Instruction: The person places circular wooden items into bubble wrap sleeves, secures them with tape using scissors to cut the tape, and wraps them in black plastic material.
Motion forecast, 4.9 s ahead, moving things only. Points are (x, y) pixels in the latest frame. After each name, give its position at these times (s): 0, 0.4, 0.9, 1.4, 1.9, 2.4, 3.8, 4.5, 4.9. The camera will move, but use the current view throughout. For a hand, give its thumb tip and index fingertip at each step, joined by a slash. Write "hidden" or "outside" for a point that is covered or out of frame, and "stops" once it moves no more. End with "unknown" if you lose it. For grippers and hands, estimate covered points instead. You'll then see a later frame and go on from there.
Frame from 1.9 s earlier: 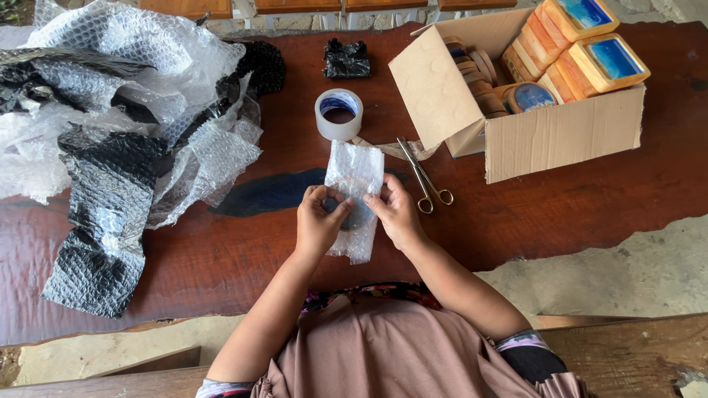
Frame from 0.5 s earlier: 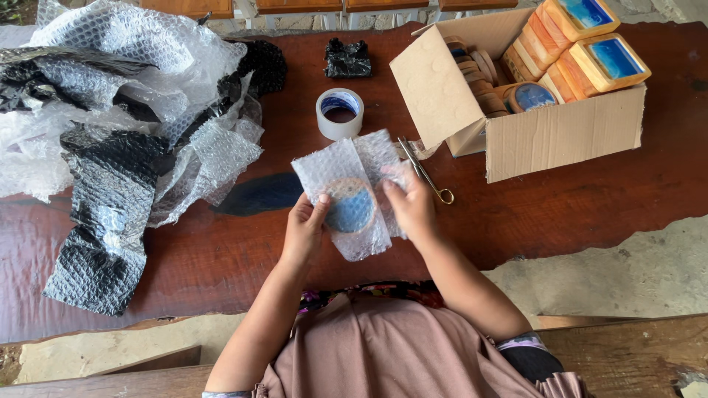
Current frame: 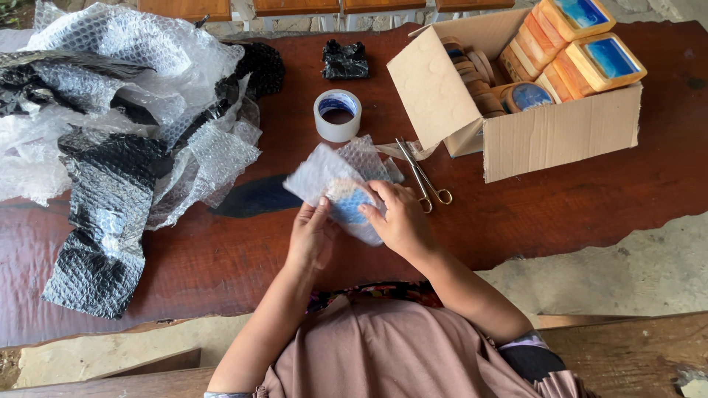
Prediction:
round wooden coaster with blue resin face: (348, 202) (347, 210) (350, 221) (352, 216) (354, 225) (357, 232) (342, 187) stops
clear bubble wrap sheet: (343, 188) (327, 177) (335, 185) (340, 190) (339, 191) (343, 211) (349, 245) (352, 263) (351, 261)
left hand: (324, 197)/(328, 191) (279, 193)/(317, 182) (321, 205)/(342, 202) (318, 216)/(297, 173) (326, 236)/(325, 233) (340, 285)/(351, 280) (289, 291)/(351, 275) (331, 216)/(331, 213) (306, 184)/(309, 167)
right hand: (358, 209)/(366, 185) (359, 218)/(359, 217) (345, 198)/(345, 155) (377, 227)/(372, 225) (362, 207)/(349, 203) (351, 211)/(348, 203) (351, 174)/(351, 162) (342, 184)/(348, 158) (343, 192)/(349, 161)

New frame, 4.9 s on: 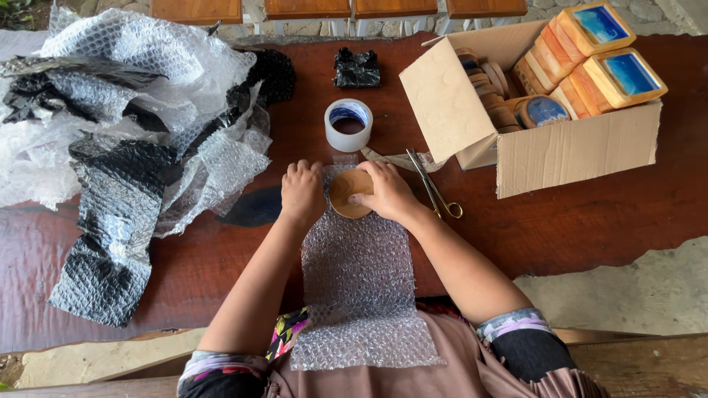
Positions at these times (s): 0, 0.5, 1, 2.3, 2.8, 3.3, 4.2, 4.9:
round wooden coaster with blue resin face: (353, 193) (348, 193) (335, 196) (180, 154) (202, 171) (194, 173) (268, 146) (443, 179)
clear bubble wrap sheet: (357, 269) (350, 234) (341, 227) (312, 240) stops
black bubble wrap sheet: (84, 71) (84, 71) (84, 71) (91, 81) (51, 19) (95, 72) (172, 180) (360, 201)
left hand: (314, 189)/(317, 173) (308, 147)/(302, 135) (321, 257)/(329, 225) (103, 91)/(113, 79) (12, 42)/(26, 66) (65, 67)/(66, 88) (75, 166)/(107, 152) (410, 261)/(405, 238)
right hand: (350, 199)/(357, 168) (352, 183)/(351, 161) (346, 191)/(345, 180) (165, 127)/(144, 100) (183, 146)/(168, 130) (161, 152)/(162, 139) (273, 124)/(264, 92) (463, 165)/(459, 148)

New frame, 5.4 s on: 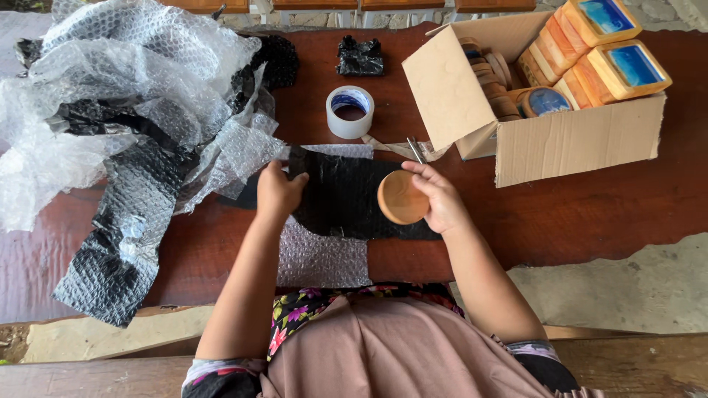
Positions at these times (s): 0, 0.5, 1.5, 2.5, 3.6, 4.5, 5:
round wooden coaster with blue resin face: (403, 197) (436, 187) (389, 225) (390, 211) (361, 201) (354, 205) (354, 205)
clear bubble wrap sheet: (323, 241) (323, 241) (325, 186) (192, 98) (209, 124) stops
gold-handled scissors: (421, 160) (421, 160) (421, 160) (421, 160) (421, 160) (435, 176) (440, 181)
left hand: (309, 178)/(290, 166) (326, 236)/(328, 246) (311, 179)/(311, 144) (223, 140)/(201, 105) (330, 215)/(336, 190) (362, 233)/(354, 185) (364, 232)/(354, 192)
right hand: (417, 177)/(410, 164) (448, 168)/(440, 152) (389, 203)/(378, 185) (400, 191)/(391, 178) (370, 190)/(367, 177) (440, 207)/(443, 196) (451, 202)/(455, 204)

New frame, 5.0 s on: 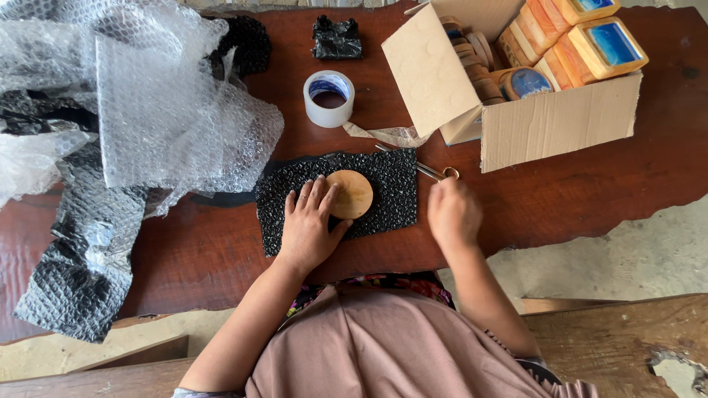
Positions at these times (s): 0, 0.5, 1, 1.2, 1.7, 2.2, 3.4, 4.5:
clear bubble wrap sheet: (177, 116) (177, 116) (177, 116) (177, 116) (177, 116) (177, 116) (191, 132) (192, 113)
black bubble wrap sheet: (336, 199) (330, 205) (303, 207) (291, 206) (298, 203) (306, 201) (320, 204) (334, 197)
left hand: (349, 226)/(337, 185) (348, 226)/(337, 189) (345, 227)/(334, 191) (342, 229)/(332, 192) (344, 229)/(325, 187) (338, 229)/(326, 185) (296, 195)/(284, 199) (271, 145)/(263, 99)
right hand: (435, 189)/(440, 192) (406, 195)/(420, 173) (346, 209)/(328, 182) (338, 207)/(337, 209) (344, 199)/(342, 167) (351, 197)/(338, 164) (339, 202)/(332, 170) (350, 204)/(328, 187)

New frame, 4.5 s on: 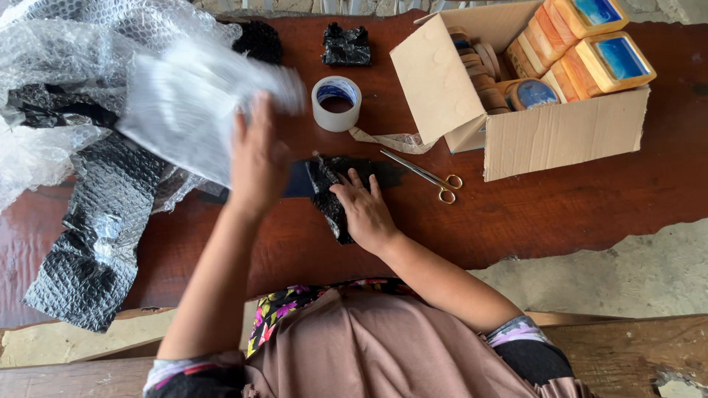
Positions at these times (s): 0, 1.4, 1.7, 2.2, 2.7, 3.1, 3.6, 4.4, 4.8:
clear bubble wrap sheet: (201, 111) (228, 159) stops
black bubble wrap sheet: (335, 197) (343, 190) (345, 196) (346, 194) (346, 194) (353, 197) (354, 206) stops
roll of clear tape: (336, 103) (336, 103) (336, 103) (336, 103) (336, 103) (336, 103) (336, 103) (330, 107) (334, 127)
left hand: (276, 145)/(270, 99) (353, 225)/(357, 197) (351, 243)/(365, 207) (363, 242)/(365, 206) (367, 215)/(365, 198) (368, 218)/(361, 182) (365, 183)/(363, 173) (342, 122)/(338, 113) (330, 119)/(330, 114)
right hand: (352, 206)/(331, 188) (355, 206)/(354, 187) (362, 186)/(358, 191) (364, 181)/(366, 178) (363, 176)/(366, 169) (370, 193)/(365, 182) (377, 159)/(375, 156) (356, 117)/(358, 113) (356, 115)/(362, 115)

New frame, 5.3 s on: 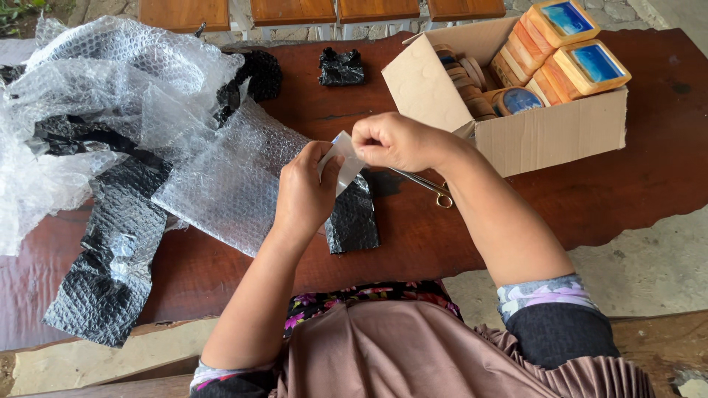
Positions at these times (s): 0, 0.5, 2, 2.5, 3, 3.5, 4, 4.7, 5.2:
roll of clear tape: (341, 163) (352, 199) (344, 224) (341, 219) (338, 218) (345, 217) (349, 215) (349, 208) (333, 175)
gold-handled scissors: (426, 184) hidden (422, 183) (421, 181) (442, 189) (413, 196) (415, 193) (415, 189) (422, 196)
left hand: (338, 156)/(334, 152) (353, 186)/(354, 162) (347, 202)/(353, 181) (346, 205)/(350, 179) (344, 202)/(352, 173) (350, 202)/(363, 174) (355, 202)/(368, 173) (356, 195)/(369, 160) (338, 162)/(334, 96)
right hand: (360, 157)/(365, 158) (357, 163)/(364, 161) (442, 204)/(439, 188) (443, 200)/(445, 198) (443, 235)/(447, 215) (432, 235)/(437, 203) (435, 233)/(442, 200) (435, 221)/(448, 204) (439, 229)/(448, 206)

